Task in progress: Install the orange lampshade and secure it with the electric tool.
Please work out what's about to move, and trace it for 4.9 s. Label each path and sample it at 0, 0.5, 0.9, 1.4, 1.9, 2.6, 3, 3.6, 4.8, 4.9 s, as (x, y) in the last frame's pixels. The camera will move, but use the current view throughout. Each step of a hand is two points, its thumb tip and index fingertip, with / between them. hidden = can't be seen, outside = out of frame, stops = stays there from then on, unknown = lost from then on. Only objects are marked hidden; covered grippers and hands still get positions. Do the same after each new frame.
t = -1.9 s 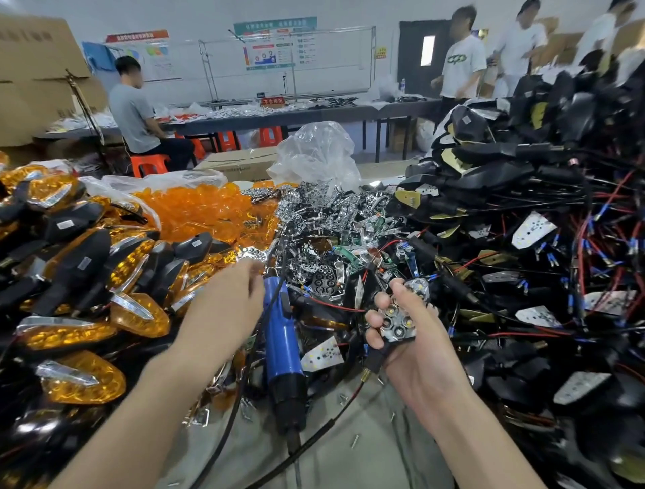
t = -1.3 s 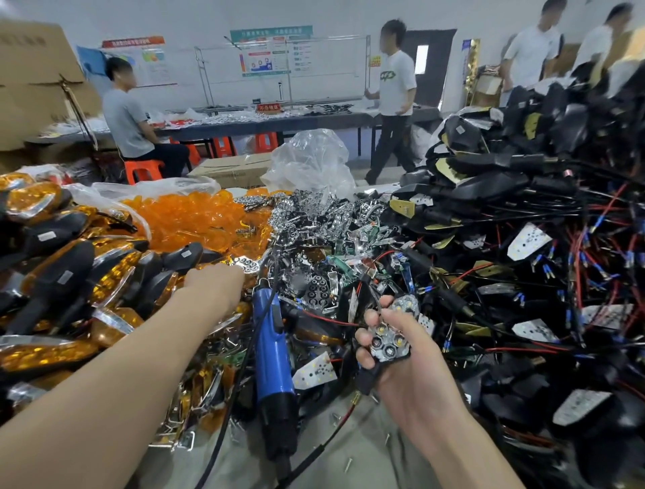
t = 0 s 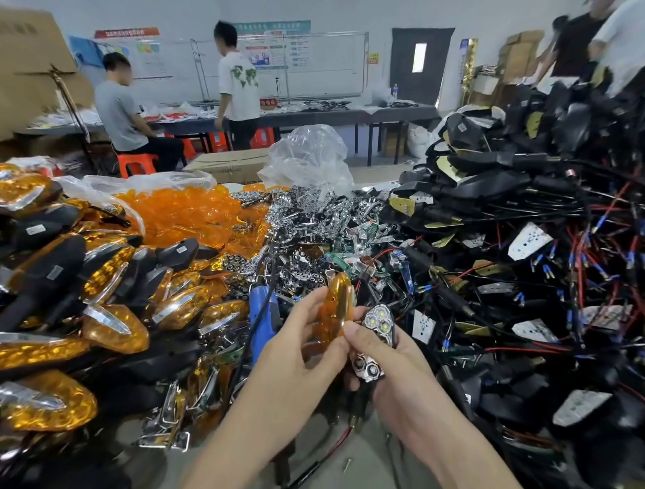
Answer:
black lamp housing with chrome reflector and cable: (372, 345) (365, 346) (362, 349) (388, 332) (383, 332) (383, 333) (381, 334) (375, 336) (375, 332) (379, 330)
orange lampshade: (335, 311) (309, 315) (311, 324) (324, 340) (333, 348) (332, 347) (331, 347) (352, 340) (358, 330) (363, 332)
left hand: (351, 336)/(348, 290) (320, 320)/(330, 313) (307, 310)/(337, 326) (352, 364)/(328, 319) (367, 375)/(339, 324) (368, 375)/(335, 319) (368, 379)/(337, 317) (381, 378)/(369, 318) (368, 369)/(364, 313) (376, 365)/(372, 310)
right hand: (339, 331)/(338, 321) (329, 342)/(334, 323) (324, 343)/(328, 330) (379, 310)/(374, 296) (370, 318)/(373, 300) (370, 325)/(369, 302) (368, 327)/(366, 305) (370, 309)/(349, 310) (343, 335)/(339, 314) (356, 327)/(347, 313)

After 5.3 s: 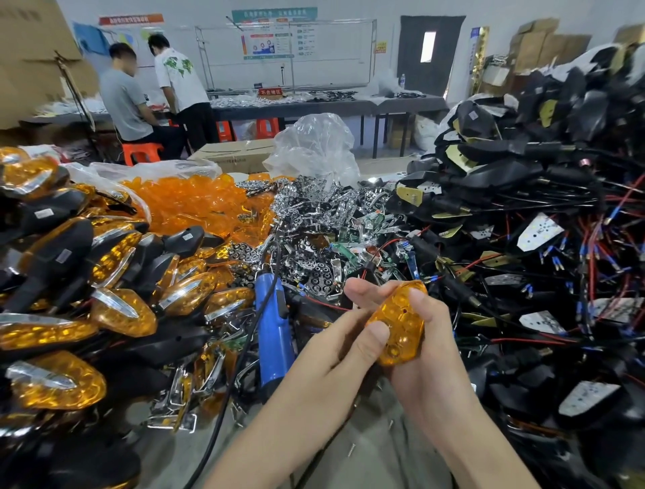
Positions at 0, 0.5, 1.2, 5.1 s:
black lamp housing with chrome reflector and cable: (397, 327) (368, 302) (363, 301) hidden
orange lampshade: (397, 323) (375, 307) (370, 309) hidden
left hand: (389, 332)/(408, 310) (375, 323)/(366, 279) (373, 327)/(363, 280) unknown
right hand: (398, 294)/(377, 298) (400, 287)/(360, 274) (394, 294)/(357, 274) unknown

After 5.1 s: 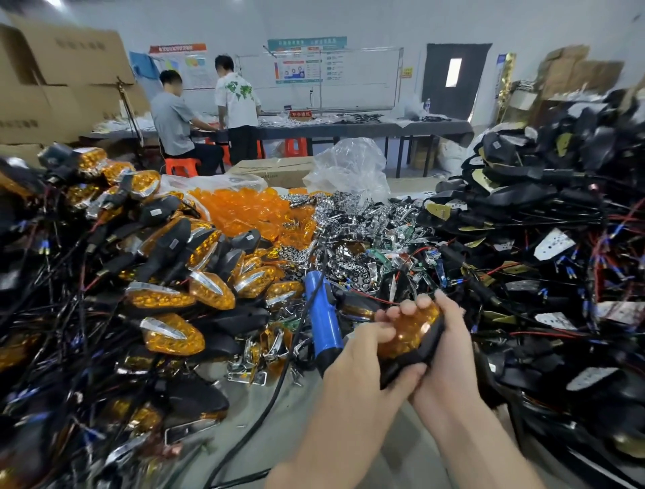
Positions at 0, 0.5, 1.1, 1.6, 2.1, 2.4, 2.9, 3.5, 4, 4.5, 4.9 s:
black lamp housing with chrome reflector and cable: hidden hidden (407, 343) (414, 345) (413, 343) (407, 340) (411, 338) (412, 341) (420, 349) stops
orange lampshade: hidden hidden (408, 335) (415, 338) (414, 336) (408, 333) (411, 331) (412, 333) (421, 339) stops
chrome trim strip: hidden hidden hidden hidden hidden (386, 306) (399, 316) (402, 333) (412, 338) stops

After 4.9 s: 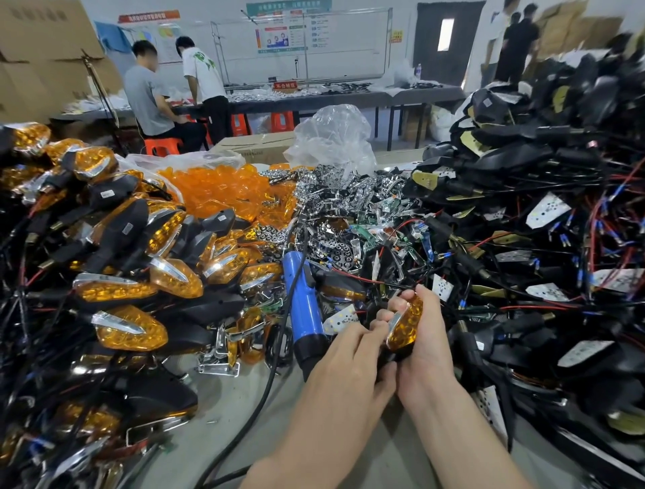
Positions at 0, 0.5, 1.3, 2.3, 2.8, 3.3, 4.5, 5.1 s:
black lamp housing with chrome reflector and cable: (404, 333) (386, 301) (401, 313) (402, 312) (401, 304) (391, 312) (384, 312) (387, 307)
orange lampshade: (405, 324) (375, 292) hidden hidden hidden hidden hidden hidden
blue electric screwdriver: (305, 321) (305, 321) (295, 299) (288, 294) stops
left hand: (398, 365)/(396, 321) (400, 324)/(379, 298) (340, 303)/(352, 323) (316, 312)/(324, 306) (321, 316)/(323, 304) (331, 296)/(328, 299) (374, 286)/(377, 290) (383, 287)/(383, 292)
right hand: (412, 279)/(406, 295) (407, 266)/(376, 267) (402, 266)/(400, 280) (408, 265)/(395, 279) (417, 269)/(389, 271) (398, 270)/(378, 283) (395, 276)/(367, 278) (404, 276)/(370, 272)

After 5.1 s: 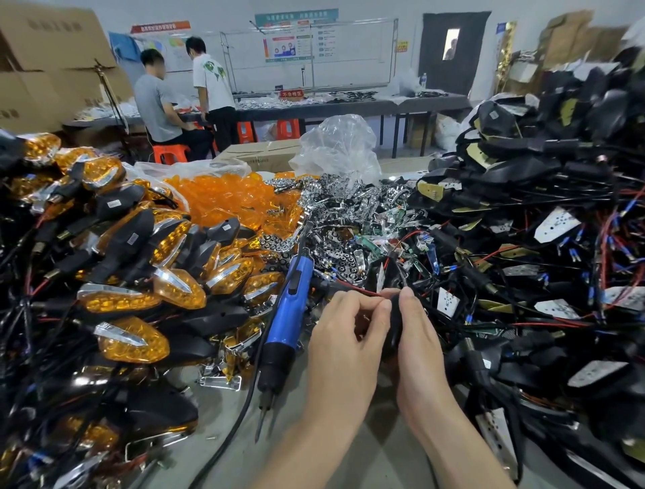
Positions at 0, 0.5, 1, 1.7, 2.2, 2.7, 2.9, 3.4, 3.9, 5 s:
black lamp housing with chrome reflector and cable: (392, 323) (397, 319) (390, 327) (385, 328) (386, 330) (380, 330) (377, 330) (380, 331) (381, 329) (385, 326)
orange lampshade: hidden hidden hidden hidden hidden hidden (403, 297) (412, 301) (416, 304) (418, 315)
blue electric screwdriver: (285, 328) (285, 328) (288, 322) (270, 270) (244, 240) (235, 250) (238, 250) (250, 254) (258, 261) (260, 267)
left hand: (388, 302)/(388, 308) (389, 320)/(392, 300) (311, 320)/(302, 293) (269, 247)/(276, 250) (251, 204)/(254, 213) (239, 220)/(246, 227) (247, 220)/(250, 228) (257, 225)/(261, 228) (268, 232)/(263, 238) (269, 238)/(259, 246)
right hand: (409, 292)/(375, 286) (405, 289)/(379, 295) (402, 290)/(380, 296) (393, 285)/(378, 296) (390, 286)/(380, 300) (384, 287)/(377, 303) (381, 287)/(370, 298) (396, 290)/(382, 305) (399, 291)/(382, 304) (397, 296)/(382, 306)

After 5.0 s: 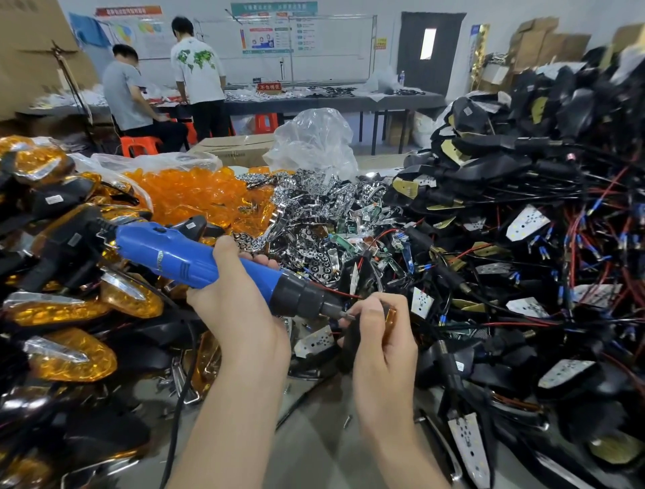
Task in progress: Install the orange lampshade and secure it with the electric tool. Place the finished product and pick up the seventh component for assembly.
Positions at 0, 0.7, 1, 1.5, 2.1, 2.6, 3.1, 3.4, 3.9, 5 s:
black lamp housing with chrome reflector and cable: (356, 333) (373, 342) (304, 327) (213, 151) (29, 201) hidden hidden hidden hidden hidden
orange lampshade: (390, 321) (413, 319) hidden hidden hidden hidden hidden hidden hidden hidden
blue electric screwdriver: (222, 270) (218, 258) (278, 297) (265, 328) stops
chrome reflector insert: hidden hidden hidden hidden hidden hidden hidden (280, 184) (285, 203) (288, 225)
left hand: (230, 239)/(221, 247) (227, 230)/(226, 242) (284, 290)/(273, 280) (133, 188)/(150, 250) outside (59, 213)/(39, 187) (265, 221)/(257, 208) (295, 225)/(286, 192) (293, 204)/(290, 199) (289, 222)/(281, 212)
right hand: (368, 301)/(353, 311) (391, 301)/(371, 314) (310, 276)/(294, 296) (274, 93)/(226, 103) (208, 143)/(211, 151) (302, 205)/(295, 206) (352, 211)/(345, 208) (357, 204)/(352, 197) (359, 200)/(355, 195) (320, 252)/(321, 234)

